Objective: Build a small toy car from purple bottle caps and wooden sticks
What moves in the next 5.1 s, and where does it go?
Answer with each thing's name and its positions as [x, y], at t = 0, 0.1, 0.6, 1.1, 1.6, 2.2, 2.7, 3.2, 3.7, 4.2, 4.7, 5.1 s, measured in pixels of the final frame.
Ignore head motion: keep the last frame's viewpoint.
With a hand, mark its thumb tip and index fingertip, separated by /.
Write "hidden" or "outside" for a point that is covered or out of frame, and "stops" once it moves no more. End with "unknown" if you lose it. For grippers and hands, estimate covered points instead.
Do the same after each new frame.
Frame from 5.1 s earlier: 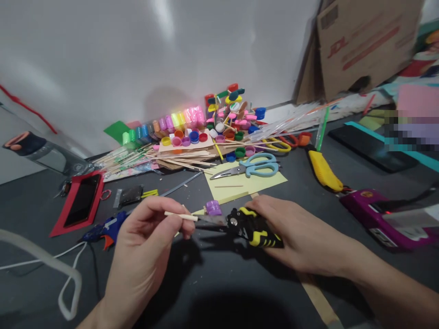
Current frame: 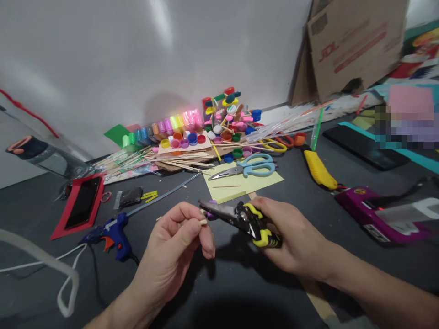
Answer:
yellow and black snips: [246, 221] [248, 214] [232, 255] [239, 263] stops
short wooden stick: [203, 222] [200, 219] [193, 209] [225, 233] [221, 227] [219, 230] [209, 226] [214, 229] [216, 228] [217, 234] [221, 232] [222, 235]
longer wooden stick: [227, 186] [227, 186] [227, 186] [227, 186] [227, 186] [227, 186] [215, 221] [215, 229] [215, 228] [219, 233] [222, 229] [224, 235]
left hand: [202, 215]/[202, 224] [196, 214]/[199, 218] [191, 203]/[193, 208] [233, 230]/[230, 232] [226, 227]/[221, 227] [215, 223]/[213, 226] [204, 221]/[202, 225] [205, 227]/[206, 232] [206, 228]/[208, 233] [214, 231]/[212, 239] [213, 231]/[218, 236] [216, 234]/[220, 246]
right hand: [261, 231]/[250, 222] [259, 227]/[249, 214] [247, 273]/[238, 241] [231, 232]/[230, 236] [228, 222]/[230, 231] [224, 188]/[225, 182] [236, 219]/[236, 227] [239, 229]/[234, 242] [240, 229]/[235, 242] [224, 236]/[227, 244] [230, 228]/[238, 243] [228, 236]/[241, 250]

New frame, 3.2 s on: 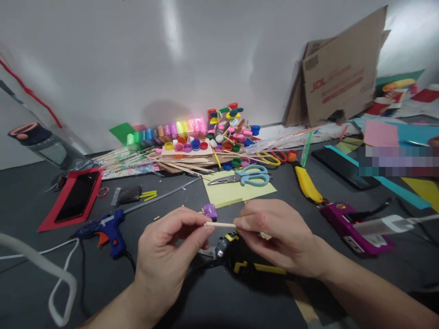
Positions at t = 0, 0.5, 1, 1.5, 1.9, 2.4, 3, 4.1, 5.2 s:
short wooden stick: [219, 226] [220, 226] [222, 230] [225, 229] [225, 232] [225, 231] [225, 226] [187, 186] [192, 192]
longer wooden stick: [222, 224] [222, 224] [225, 227] [226, 224] [227, 230] [238, 226] [229, 222] [192, 182] [195, 190]
left hand: [211, 224]/[212, 227] [212, 225]/[214, 229] [219, 227]/[218, 235] [219, 228]/[223, 232] [220, 231]/[223, 242] [214, 225]/[214, 240] [211, 224]/[215, 237] [181, 186]/[183, 194] [185, 192]/[183, 188]
right hand: [240, 228]/[237, 238] [241, 228]/[237, 238] [229, 232]/[230, 240] [234, 225]/[240, 240] [232, 233]/[242, 247] [247, 200]/[243, 216] [235, 216]/[235, 223] [260, 274]/[239, 240] [268, 262]/[243, 230]

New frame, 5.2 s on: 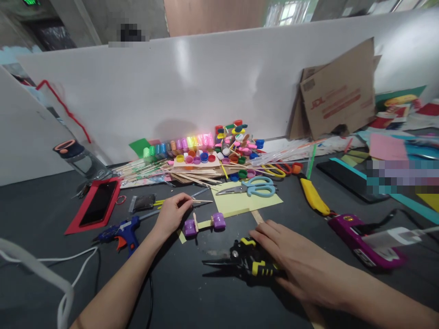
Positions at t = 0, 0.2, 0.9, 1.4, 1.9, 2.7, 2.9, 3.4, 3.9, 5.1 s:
yellow and black snips: [244, 259] [247, 252] [253, 207] [243, 205] [241, 204] [229, 215] [228, 215] [231, 215] [231, 220] [231, 223]
short wooden stick: [201, 202] [202, 202] [197, 192] [198, 202] [194, 205] hidden hidden hidden hidden hidden
longer wooden stick: [203, 200] [204, 201] [200, 189] [202, 198] [200, 198] [209, 185] [210, 185] [212, 188] [217, 191] [215, 195]
left hand: [194, 201]/[193, 198] [194, 201]/[193, 198] [191, 192]/[190, 197] [193, 202]/[191, 199] [191, 200]/[189, 195] [193, 199]/[193, 210] [194, 199]/[194, 213] [197, 197]/[204, 210] [201, 207]/[205, 217] [206, 211]/[209, 220]
right hand: [276, 272]/[251, 239] [281, 268]/[251, 233] [260, 229]/[249, 207] [250, 224]/[239, 204] [247, 225]/[236, 206] [238, 238]/[222, 211] [238, 240]/[224, 214] [239, 241]/[226, 215] [242, 248]/[225, 217] [243, 252]/[225, 221]

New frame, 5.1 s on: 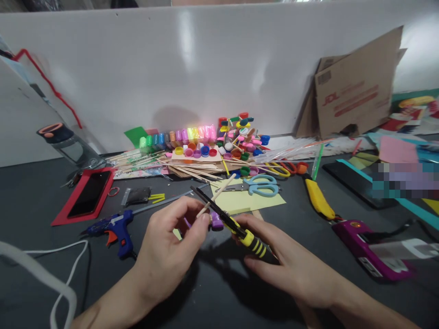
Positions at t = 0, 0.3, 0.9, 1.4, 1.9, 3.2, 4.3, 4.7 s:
yellow and black snips: [235, 228] [235, 230] [235, 235] [235, 235] [237, 225] [246, 205] hidden hidden
short wooden stick: hidden hidden hidden hidden hidden [195, 189] [222, 194] [227, 198]
longer wooden stick: [217, 194] [218, 195] [217, 197] [217, 197] [223, 188] [195, 185] [228, 186] [233, 191]
left hand: [206, 212]/[208, 223] [202, 212]/[206, 232] [201, 211]/[208, 233] [202, 211]/[209, 233] [203, 204]/[204, 216] [183, 191]/[183, 196] [209, 216]/[210, 234] [209, 214]/[206, 233]
right hand: [244, 258]/[226, 222] [246, 260]/[226, 222] [245, 265]/[222, 226] [244, 265]/[220, 225] [245, 252]/[226, 217] [256, 219]/[253, 204] [218, 190]/[227, 203] [219, 203]/[226, 212]

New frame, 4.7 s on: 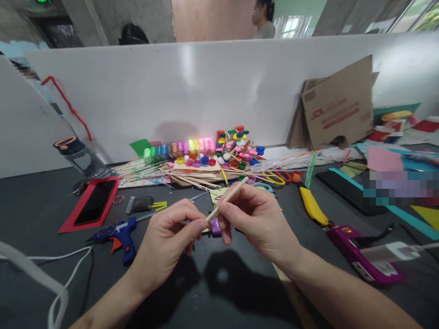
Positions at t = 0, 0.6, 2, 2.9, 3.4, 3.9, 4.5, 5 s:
yellow and black snips: hidden hidden [241, 221] [241, 221] [241, 221] [242, 223] [251, 240] [259, 244]
short wooden stick: [224, 203] [224, 207] [222, 213] [221, 221] [216, 212] [222, 218] [225, 221] [225, 224]
longer wooden stick: [228, 196] [230, 201] [227, 206] [226, 218] [221, 205] [227, 214] [229, 216] [229, 219]
left hand: [209, 217]/[206, 234] [210, 220]/[212, 234] [203, 222]/[200, 237] [176, 243]/[191, 230] [195, 224]/[188, 239] [197, 228]/[195, 246] [208, 234]/[199, 244] [209, 241]/[202, 249]
right hand: [216, 206]/[223, 214] [216, 207]/[225, 219] [257, 236]/[253, 223] [257, 239]/[248, 221] [263, 238]/[251, 216] [264, 234]/[249, 214] [267, 250]/[245, 220] [271, 252]/[250, 226]

